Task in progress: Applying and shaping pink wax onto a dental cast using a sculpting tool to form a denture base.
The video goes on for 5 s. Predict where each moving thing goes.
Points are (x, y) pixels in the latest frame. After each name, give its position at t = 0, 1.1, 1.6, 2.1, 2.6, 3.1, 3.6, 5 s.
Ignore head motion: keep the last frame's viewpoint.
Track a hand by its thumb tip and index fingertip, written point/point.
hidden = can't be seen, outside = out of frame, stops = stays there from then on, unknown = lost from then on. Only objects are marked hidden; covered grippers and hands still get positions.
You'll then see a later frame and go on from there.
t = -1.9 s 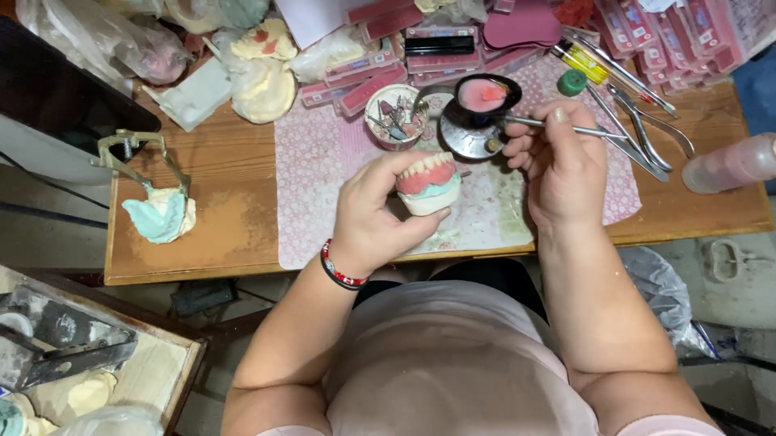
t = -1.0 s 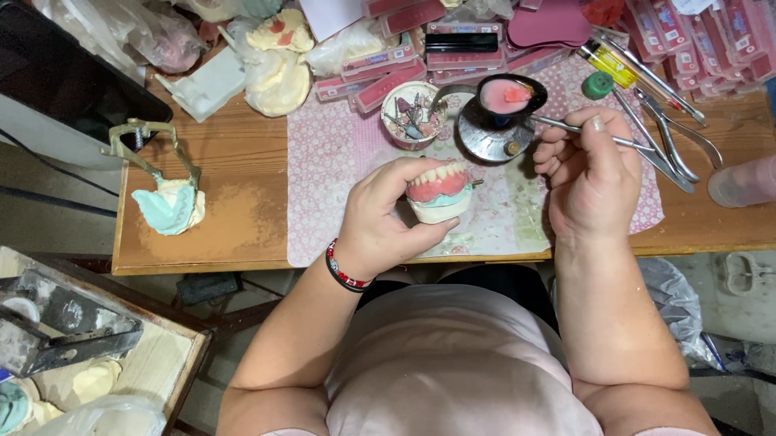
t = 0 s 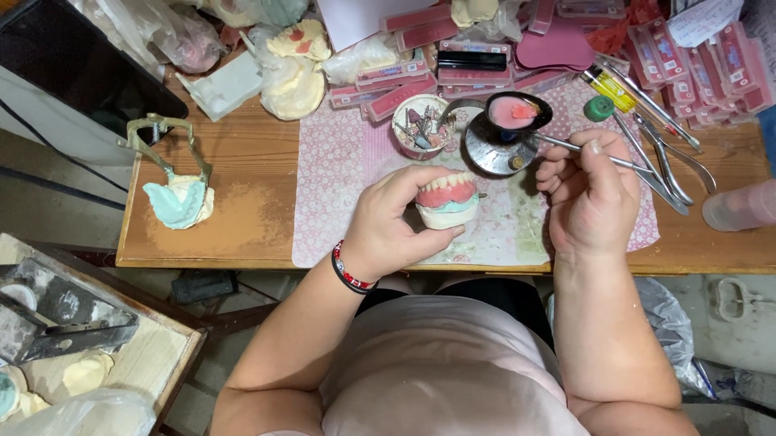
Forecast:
right hand: (586, 146)/(578, 143) (591, 142)/(578, 139) (591, 142)/(575, 140) (592, 142)/(572, 139) (593, 142)/(572, 139) (592, 141)/(572, 139) (593, 141)/(573, 140) (619, 141)/(592, 140)

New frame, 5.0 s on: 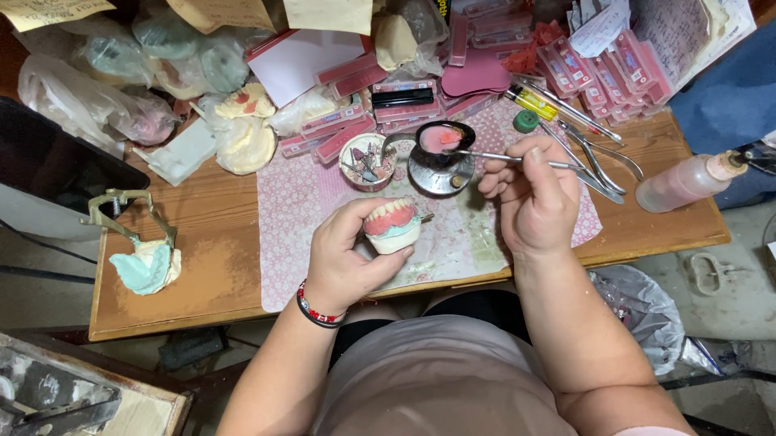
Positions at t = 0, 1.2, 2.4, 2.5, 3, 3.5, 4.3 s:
metal wax sculpting tool: (524, 160) (514, 159) (513, 160) (510, 160) (504, 203) (477, 242) (489, 229)
left hand: (407, 247)/(388, 204) (410, 248)/(393, 206) (411, 250)/(394, 207) (409, 249)/(394, 208) (409, 258)/(390, 208) (412, 262)/(390, 210) (407, 273)/(387, 217)
right hand: (537, 151)/(516, 153) (526, 148)/(511, 150) (526, 150)/(511, 152) (523, 150)/(508, 153) (517, 196)/(503, 196) (484, 243)/(475, 235) (499, 228)/(491, 223)

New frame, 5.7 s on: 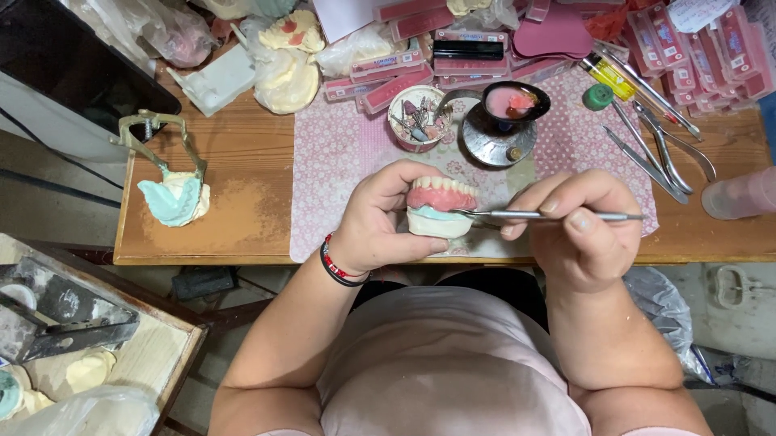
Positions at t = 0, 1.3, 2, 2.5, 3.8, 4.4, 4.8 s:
dental cast with pink wax denture: (440, 207) (454, 218) (454, 216) (455, 214) (454, 217) (451, 215) (446, 211)
metal wax sculpting tool: (548, 216) (528, 203) (593, 135) (606, 144) (567, 237) (581, 240) (599, 133)
left hand: (446, 248)/(438, 182) (468, 226)/(465, 177) (458, 232)/(459, 181) (460, 234)/(461, 181) (455, 238)/(459, 180) (465, 242)/(457, 180) (452, 240)/(458, 172)
right hand: (569, 218)/(551, 210) (475, 244)/(520, 238) (605, 128)/(585, 124) (621, 136)/(602, 132) (566, 242)/(550, 234) (583, 246)/(568, 238) (610, 124)/(593, 125)

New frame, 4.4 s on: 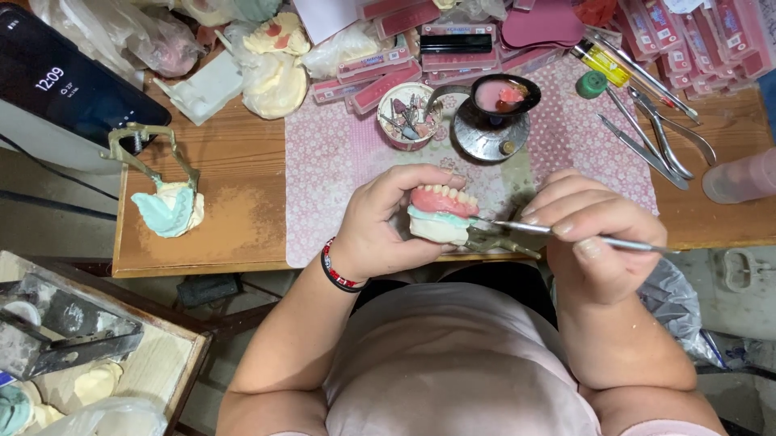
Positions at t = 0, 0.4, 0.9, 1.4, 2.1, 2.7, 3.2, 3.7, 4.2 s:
dental cast with pink wax denture: (441, 214) (436, 212) (432, 208) (427, 207) (424, 209) stops
metal wax sculpting tool: (572, 235) (589, 124) (589, 188) (559, 246) (556, 265) (553, 269) (556, 272) (559, 229) (558, 250)
left hand: (457, 241)/(446, 179) (443, 240)/(446, 171) (434, 235)/(445, 170) (433, 242)/(439, 167) stops
right hand: (574, 242)/(560, 233) (599, 115)/(583, 116) (605, 188)/(581, 181) (564, 253)/(549, 242) (552, 269)/(536, 265) (549, 281)/(526, 269) (553, 280)/(534, 275) (568, 236)/(553, 228) (562, 259)/(550, 248)

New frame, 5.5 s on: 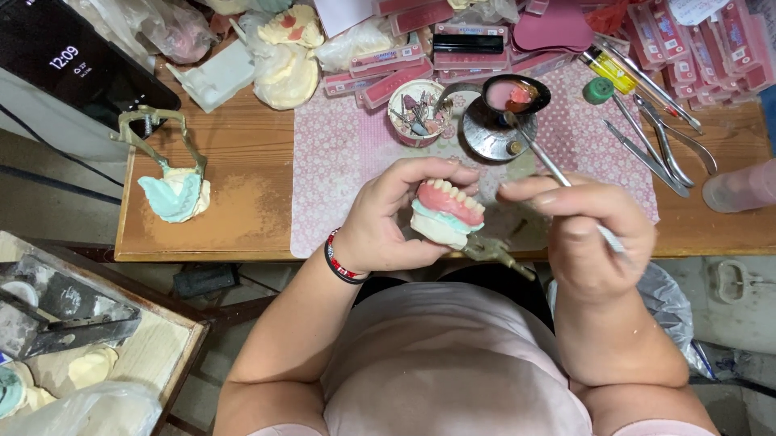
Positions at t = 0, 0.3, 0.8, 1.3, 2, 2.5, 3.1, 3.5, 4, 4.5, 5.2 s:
dental cast with pink wax denture: (446, 214) (458, 222) (469, 235) (490, 232) (472, 220) (477, 183) (477, 185) (476, 198) (478, 204) (473, 204) (466, 190)
metal wax sculpting tool: (565, 183) (537, 185) (541, 203) (563, 183) (577, 180) (598, 129) (599, 142) (568, 201) (588, 209) (607, 185) (605, 133)
left hand: (459, 246)/(451, 171) (472, 235)/(455, 179) (467, 228)/(472, 202) (468, 280)/(472, 210) (444, 249)/(453, 204) (446, 210)/(462, 170) (441, 207)/(461, 170) (438, 226)/(457, 184) (449, 233)/(461, 188) (438, 232)/(453, 191) (440, 214)/(446, 181)
right hand: (574, 225)/(543, 203) (465, 277)/(518, 223) (475, 258)/(522, 233) (503, 263)/(556, 215) (557, 209)/(554, 175) (608, 118)/(587, 116) (616, 136)/(594, 134) (581, 202)/(565, 195) (595, 211)/(585, 203) (623, 180)/(601, 184) (621, 124)/(601, 122)

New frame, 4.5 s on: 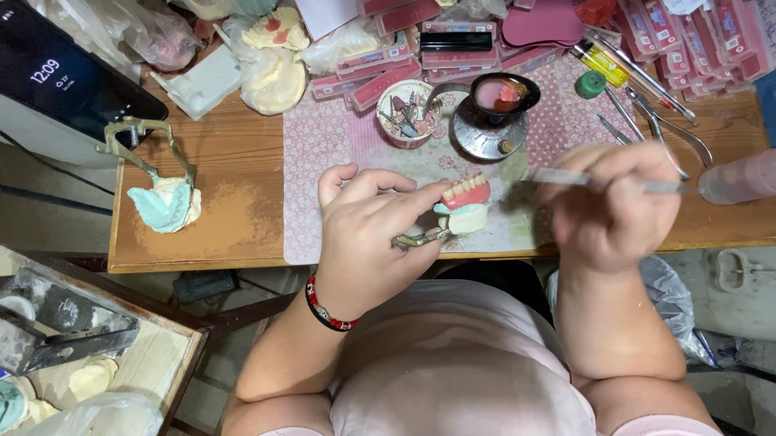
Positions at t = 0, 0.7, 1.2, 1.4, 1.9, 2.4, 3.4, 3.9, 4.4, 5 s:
dental cast with pink wax denture: (464, 205) (458, 191) (458, 193) (457, 194) (459, 196) (453, 198) (444, 200) (441, 208) (440, 210) (436, 214)
metal wax sculpting tool: (600, 183) (598, 128) (554, 196) (562, 201) (546, 211) (569, 209) (592, 116) (597, 158) (567, 219) (570, 207)
left hand: (430, 234)/(444, 193) (432, 215)/(437, 182) (444, 218)/(436, 184) (443, 222)/(435, 183) (435, 213)/(438, 178) (440, 220)/(433, 183) (435, 229)/(421, 181) (426, 236)/(422, 187) (426, 237)/(422, 188) (425, 242)/(420, 191)
right hand: (616, 177)/(594, 181) (613, 119)/(594, 117) (562, 196)/(547, 190) (569, 202)/(559, 195) (552, 214)/(537, 210) (579, 209)/(566, 203) (610, 103)/(589, 106) (620, 146)/(592, 149) (578, 223)/(560, 214) (589, 208)/(571, 202)

